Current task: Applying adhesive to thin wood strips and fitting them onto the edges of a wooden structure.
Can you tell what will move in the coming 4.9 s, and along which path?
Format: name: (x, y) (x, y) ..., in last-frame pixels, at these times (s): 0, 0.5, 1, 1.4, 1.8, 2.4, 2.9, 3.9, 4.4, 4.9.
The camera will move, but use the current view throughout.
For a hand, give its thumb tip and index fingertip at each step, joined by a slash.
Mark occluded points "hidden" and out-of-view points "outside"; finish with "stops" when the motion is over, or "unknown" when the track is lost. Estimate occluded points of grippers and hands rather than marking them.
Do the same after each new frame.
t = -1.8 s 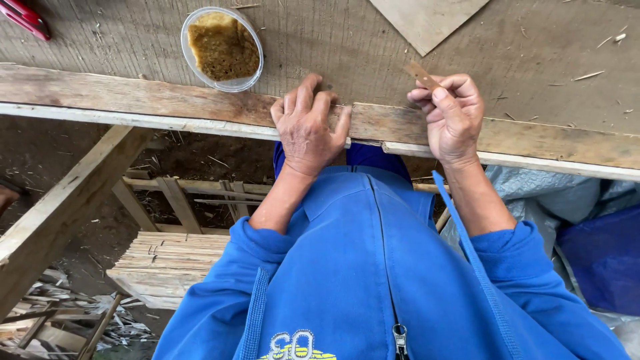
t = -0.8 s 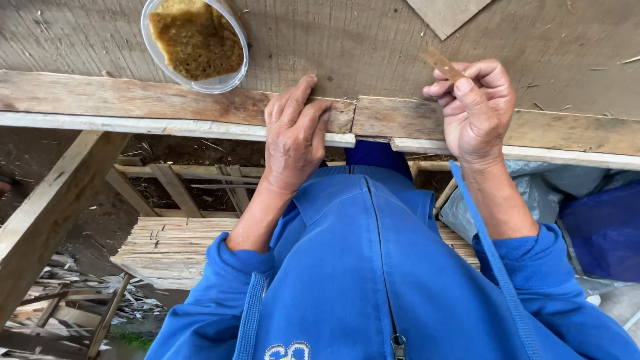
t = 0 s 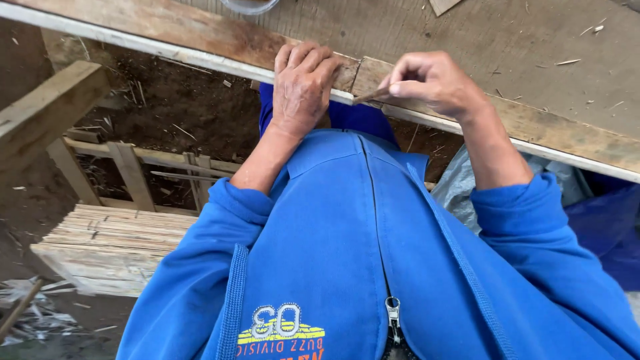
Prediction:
short piece of brown perforated tape: (372, 95) (363, 80) (360, 77) (362, 78) (363, 78) (363, 75) (361, 70) (357, 65) hidden hidden
left hand: (340, 66)/(338, 62) (340, 69)/(339, 66) (342, 70)/(342, 62) (344, 70)/(341, 64) (352, 74)/(344, 63) (361, 86)/(345, 61) (361, 82)/(344, 61) (354, 80)/(337, 60) (352, 76)/(336, 60) (346, 76)/(338, 59)
right hand: (391, 89)/(394, 89) (382, 74)/(380, 76) (384, 68)/(381, 74) (385, 67)/(379, 71) (386, 67)/(380, 72) (388, 63)/(381, 67) (387, 62)/(381, 66) (377, 52)/(378, 51) (371, 81)/(358, 59) (378, 87)/(358, 62)

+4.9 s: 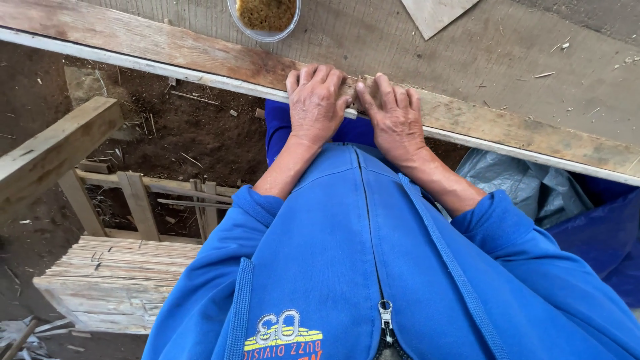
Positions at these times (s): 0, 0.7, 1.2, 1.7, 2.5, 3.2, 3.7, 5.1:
left hand: (349, 97)/(342, 83) (347, 91)/(341, 84) (344, 91)/(339, 83) (359, 96)/(338, 77) (350, 87)/(339, 78) (343, 98)/(340, 76) (342, 100)/(343, 79) (256, 27)/(256, 21)
right hand: (378, 106)/(359, 85) (352, 105)/(385, 55) (348, 103)/(377, 48) (353, 104)/(389, 54) (369, 112)/(373, 82) (353, 131)/(354, 97) (350, 133)/(355, 97) (397, 99)/(403, 78)

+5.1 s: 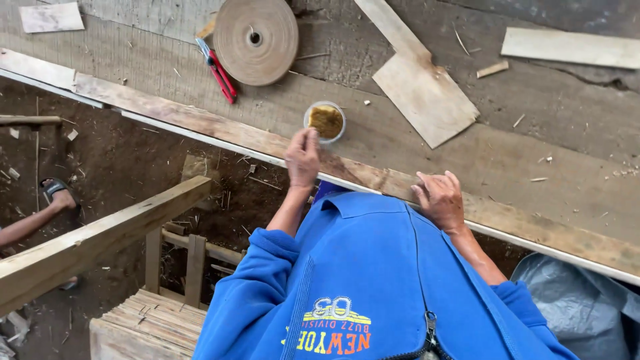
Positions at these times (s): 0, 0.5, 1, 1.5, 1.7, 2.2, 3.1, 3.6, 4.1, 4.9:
plastic cup with sponge: (325, 122) (325, 122) (325, 122) (325, 122) (325, 122) (325, 122) (330, 116) (400, 127) outside outside
roll of brown paper tape: (255, 38) (255, 38) (258, 30) (249, 36) (259, 36) (445, 42) (553, 139) (575, 149) stops
left hand: (314, 133)/(315, 131) (253, 85)/(252, 82) (222, 62)/(214, 57) (258, 72)/(239, 57) (260, 73)/(240, 57) (291, 77)/(280, 57) (346, 128)/(314, 87) (403, 149)/(399, 94) (626, 239)/outside outside
right hand: (414, 188)/(418, 173) (341, 99)/(346, 77) (266, 35)/outside (260, 33)/outside (267, 33)/outside (449, 44)/(525, 19) (556, 152)/(624, 161) (563, 194)/(619, 188) (610, 277)/(614, 267) (617, 293)/(603, 282)

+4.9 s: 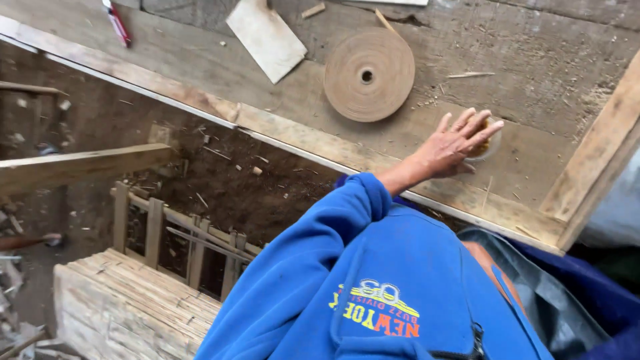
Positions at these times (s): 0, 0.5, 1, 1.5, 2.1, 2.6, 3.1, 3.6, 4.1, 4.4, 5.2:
plastic cup with sponge: (483, 143) (465, 141) stops
red utility knife: (118, 24) (118, 24) (118, 24) (118, 24) (124, 23) (148, 37) (308, 115) (409, 173) (464, 193) (494, 184) (500, 101)
left hand: (468, 171)/(494, 121) (379, 167)/(385, 156) (355, 158)/(358, 150) (149, 76)/(125, 82) (123, 66)/(116, 80) (130, 77)/(114, 84) (135, 56)/(137, 54) (361, 14)/(348, 36) (383, 17)/(373, 24) (423, 17)/(416, 32) (444, 33)/(437, 25)
right hand: (411, 215)/(406, 208) (402, 211)/(393, 209) (387, 185)/(391, 188) (283, 128)/(286, 123) (94, 40)/(94, 6) (139, 41)/(143, 35) (285, 126)/(289, 115) (388, 182)/(392, 178) (442, 191)/(448, 188) (481, 184)/(485, 184) (505, 95)/(506, 93)

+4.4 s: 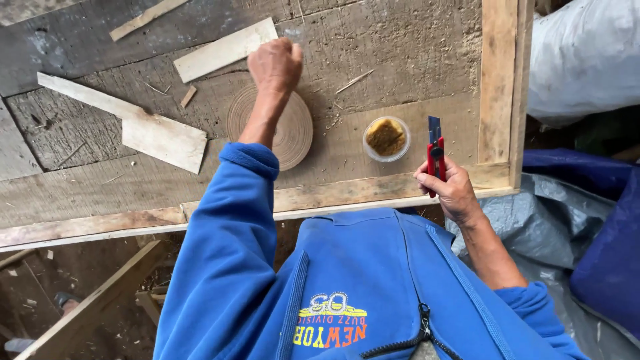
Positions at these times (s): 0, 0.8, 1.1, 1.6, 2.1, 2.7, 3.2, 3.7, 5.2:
red utility knife: (435, 157) (395, 64) (360, 65) (331, 53) (329, 54) (329, 55) (326, 61) (323, 59) (363, 23)
left hand: (289, 44)/(290, 61) (314, 51)/(304, 46) (310, 60)/(304, 64) (311, 55)/(303, 60) (307, 50)/(303, 57) (308, 65)/(304, 67) (306, 63)/(303, 66) (306, 64)/(303, 66) (310, 56)/(304, 45)
right hand: (417, 176)/(421, 172) (395, 85)/(396, 80) (368, 78)/(364, 69) (344, 64)/(338, 51) (344, 66)/(338, 52) (342, 67)/(337, 54) (341, 74)/(335, 58) (339, 72)/(334, 60) (324, 33)/(310, 14)

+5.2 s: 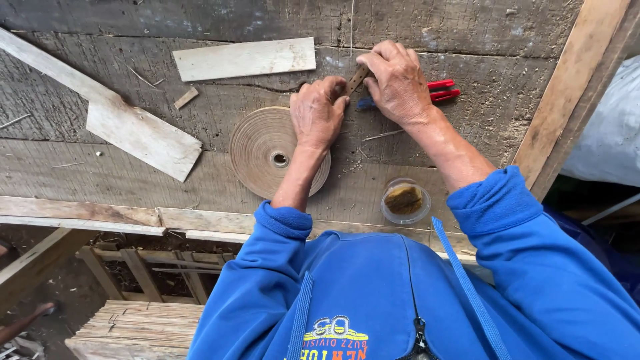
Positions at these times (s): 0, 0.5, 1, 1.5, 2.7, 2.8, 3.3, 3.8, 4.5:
short piece of brown perforated tape: (357, 78) (357, 85) (400, 176) (402, 212) (416, 220) stops
left hand: (346, 99)/(343, 87) (346, 98)/(344, 87) (383, 181)/(378, 177) (391, 215)/(391, 187) (405, 210)/(398, 183) (424, 218)/(425, 196) (499, 180)/(492, 165) (520, 158)/(511, 163) (516, 161)/(512, 173)
right hand: (370, 82)/(361, 60) (370, 81)/(371, 78) (413, 163)/(413, 151) (407, 204)/(413, 199) (438, 215)/(444, 209) (478, 227)/(485, 218) (482, 238)/(507, 230) (482, 225)/(508, 213) (522, 228)/(530, 217)

